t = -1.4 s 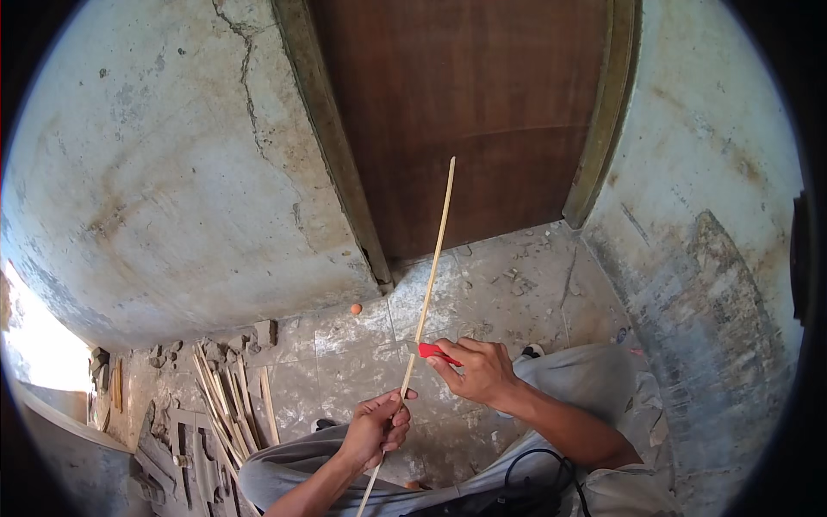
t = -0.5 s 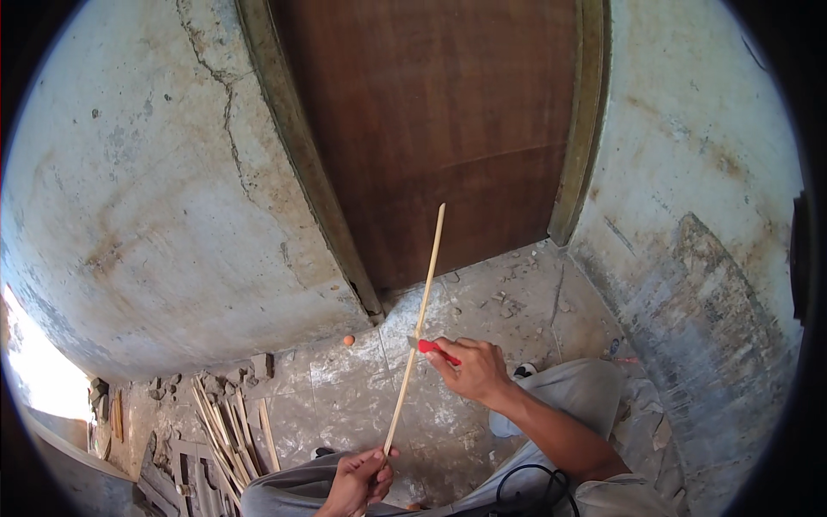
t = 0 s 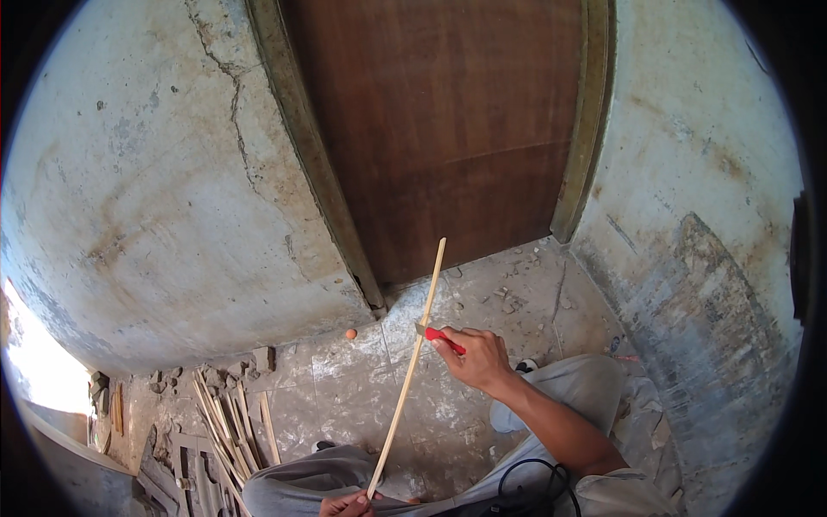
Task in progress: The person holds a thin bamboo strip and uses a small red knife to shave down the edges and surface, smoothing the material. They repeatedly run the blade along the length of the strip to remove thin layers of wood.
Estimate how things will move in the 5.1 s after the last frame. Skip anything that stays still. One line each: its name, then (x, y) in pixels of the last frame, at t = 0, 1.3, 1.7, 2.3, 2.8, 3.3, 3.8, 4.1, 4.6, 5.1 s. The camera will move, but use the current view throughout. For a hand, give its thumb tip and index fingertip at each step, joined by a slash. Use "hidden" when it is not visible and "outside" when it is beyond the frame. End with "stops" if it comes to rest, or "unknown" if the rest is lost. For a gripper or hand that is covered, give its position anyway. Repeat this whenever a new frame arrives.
thin bamboo strip: (404, 392) (394, 424) (415, 435) (357, 382) (398, 357) (386, 384) (380, 393) (381, 387) (389, 388) (389, 391)
small red utility knife: (441, 337) (435, 341) (466, 315) (457, 338) (450, 370) (464, 376) (447, 357) (457, 356) (466, 355) (467, 350)
left hand: (363, 494)/(367, 512) outside outside (345, 489)/(355, 507) (385, 410)/(396, 403) (378, 416)/(394, 412) (381, 424)/(391, 418) (383, 423)/(392, 415) (394, 421)/(401, 414) (397, 420)/(402, 410)
right hand: (438, 343)/(445, 332) (435, 346)/(440, 337) (465, 320)/(469, 319) (453, 357)/(462, 335) (451, 380)/(465, 384) (464, 376)/(466, 365) (433, 355)/(428, 354) (436, 354)/(433, 349) (441, 359)/(446, 340) (446, 352)/(443, 347)

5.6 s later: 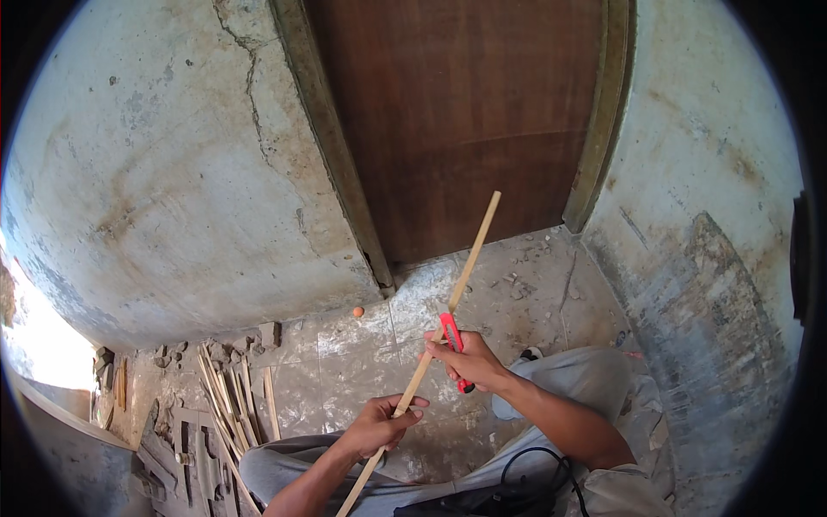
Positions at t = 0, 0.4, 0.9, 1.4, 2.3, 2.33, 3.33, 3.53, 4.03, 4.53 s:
thin bamboo strip: (425, 361) (426, 361) (406, 369) (405, 363) (408, 361) (408, 361) (416, 360) (422, 364) (408, 364) (406, 375)
small red utility knife: (455, 345) (463, 339) (425, 359) (423, 375) (425, 369) (425, 369) (438, 344) (455, 323) (440, 328) (437, 331)
left hand: (419, 416)/(425, 405) (412, 405)/(405, 404) (400, 394)/(413, 393) (400, 392)/(413, 389) (404, 401)/(409, 395) (404, 400)/(408, 395) (405, 412)/(405, 408) (406, 422)/(405, 417) (387, 436)/(388, 426) (381, 461)/(382, 458)
right hand: (432, 346)/(427, 344) (436, 339)/(438, 340) (430, 370)/(433, 346) (424, 384)/(426, 364) (426, 377)/(434, 365) (425, 377)/(433, 364) (440, 348)/(448, 340) (454, 327)/(463, 324) (442, 332)/(451, 324) (437, 338)/(445, 331)

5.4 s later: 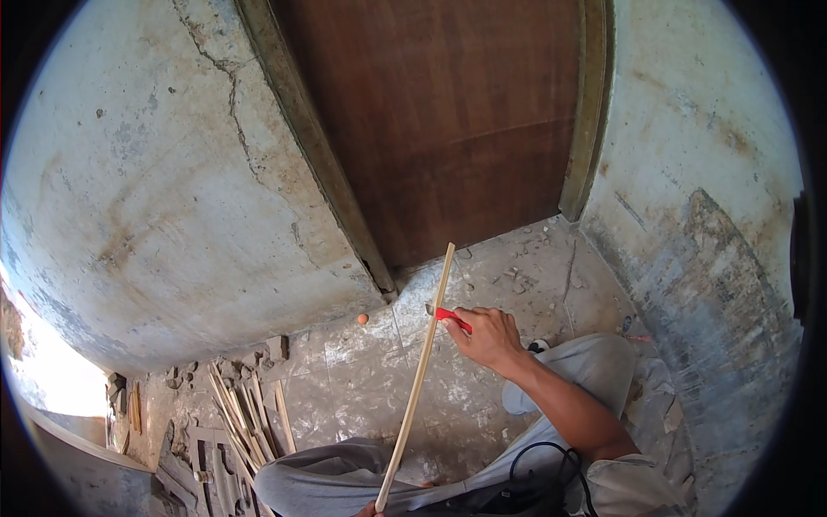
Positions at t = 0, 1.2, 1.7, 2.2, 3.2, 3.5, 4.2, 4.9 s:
thin bamboo strip: (415, 393) (405, 416) (401, 418) (404, 421) (396, 360) (407, 348) (423, 356) (429, 356)
small red utility knife: (451, 318) (451, 314) (451, 318) (463, 309) (443, 309) (469, 307) (453, 331) (455, 331)
left hand: (379, 515)/(381, 510) outside outside outside (372, 449)/(385, 452) (395, 396)/(408, 394) (408, 423)/(418, 414) (411, 423)/(422, 415)
right hand: (448, 325)/(457, 316) (451, 319)/(458, 316) (450, 321)/(458, 318) (461, 316)/(469, 317) (446, 318)/(449, 321) (452, 313)/(447, 318) (432, 344)/(432, 346) (428, 351)/(437, 352)

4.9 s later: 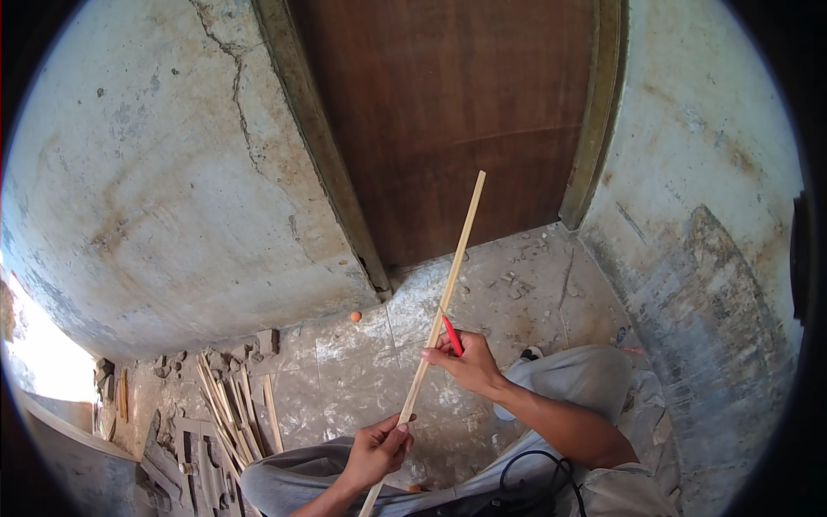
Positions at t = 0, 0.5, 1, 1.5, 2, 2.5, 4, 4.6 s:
thin bamboo strip: (425, 359) (424, 364) (401, 362) (402, 357) (401, 360) (399, 360) (404, 362) (439, 360)
small red utility knife: (452, 335) (452, 334) (421, 372) (420, 377) (420, 376) (417, 376) (429, 351) (490, 283)
left hand: (404, 427)/(415, 419) (403, 425)/(417, 417) (393, 412)/(406, 407) (393, 413)/(405, 403) (395, 415)/(405, 406) (392, 417)/(403, 410) (392, 425)/(404, 418) (405, 447)/(417, 443)
right hand: (425, 354)/(433, 356) (427, 352)/(434, 355) (418, 379)/(422, 363) (420, 388)/(423, 364) (418, 387)/(423, 363) (417, 384)/(424, 368) (425, 359)/(434, 346) (482, 288)/(487, 289)

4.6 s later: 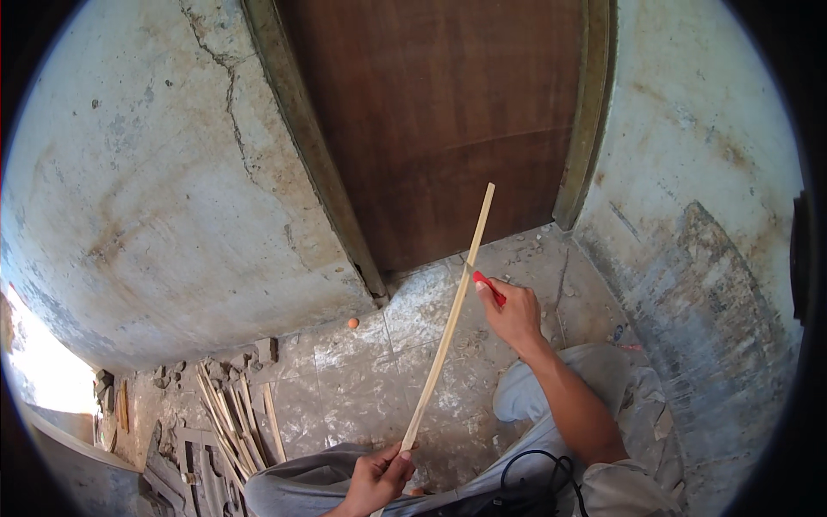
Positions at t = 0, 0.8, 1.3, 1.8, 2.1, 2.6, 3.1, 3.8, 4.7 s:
thin bamboo strip: (438, 363) (398, 361) (394, 368) (391, 374) (394, 376) (395, 375) (391, 381) (402, 381) (415, 382)
small red utility knife: (487, 286) (458, 326) (459, 328) (418, 381) (414, 387) (415, 386) (414, 379) (427, 355) (456, 312)
left hand: (407, 450)/(418, 445) (388, 429)/(400, 423) unknown
right hand: (478, 291)/(484, 292) (449, 329)/(455, 325) (449, 332)/(456, 328) (415, 387)/(415, 374) (414, 396)/(416, 380) (415, 395)/(420, 380) (414, 387)/(422, 374) (423, 360)/(432, 352) (451, 313)/(455, 309)

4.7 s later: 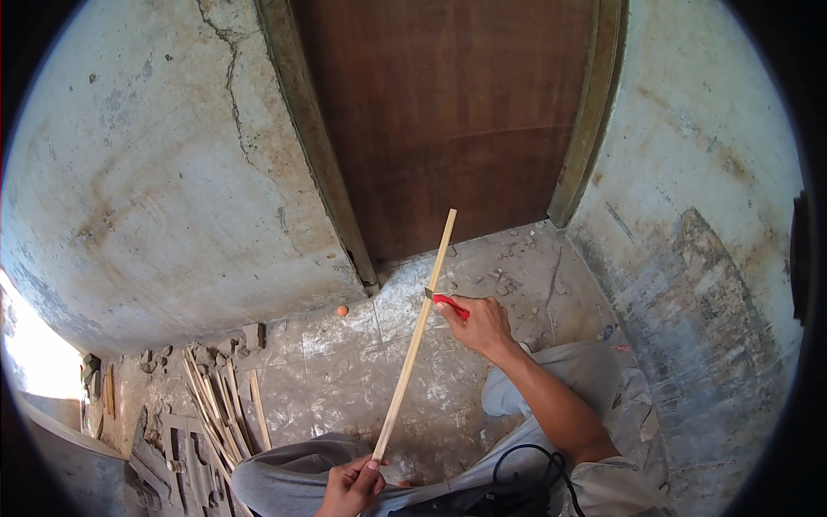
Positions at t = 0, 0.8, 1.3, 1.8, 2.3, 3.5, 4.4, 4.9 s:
thin bamboo strip: (406, 374) (405, 400) (400, 411) (392, 417) (403, 404) (378, 358) (401, 372) (396, 373)
small red utility knife: (448, 304) (456, 295) (451, 299) (466, 288) (459, 299) (430, 325) (420, 350) (420, 347)
left hand: (376, 463)/(389, 471) outside outside outside outside (366, 388)/(380, 396) (397, 415)/(399, 395) (392, 396)/(404, 394)
right hand: (444, 304)/(447, 301) (450, 300)/(454, 298) (449, 304)/(456, 302) (463, 290)/(471, 301) (441, 307)/(440, 315) (429, 329)/(425, 319) (408, 360)/(413, 350) (412, 354)/(416, 350)

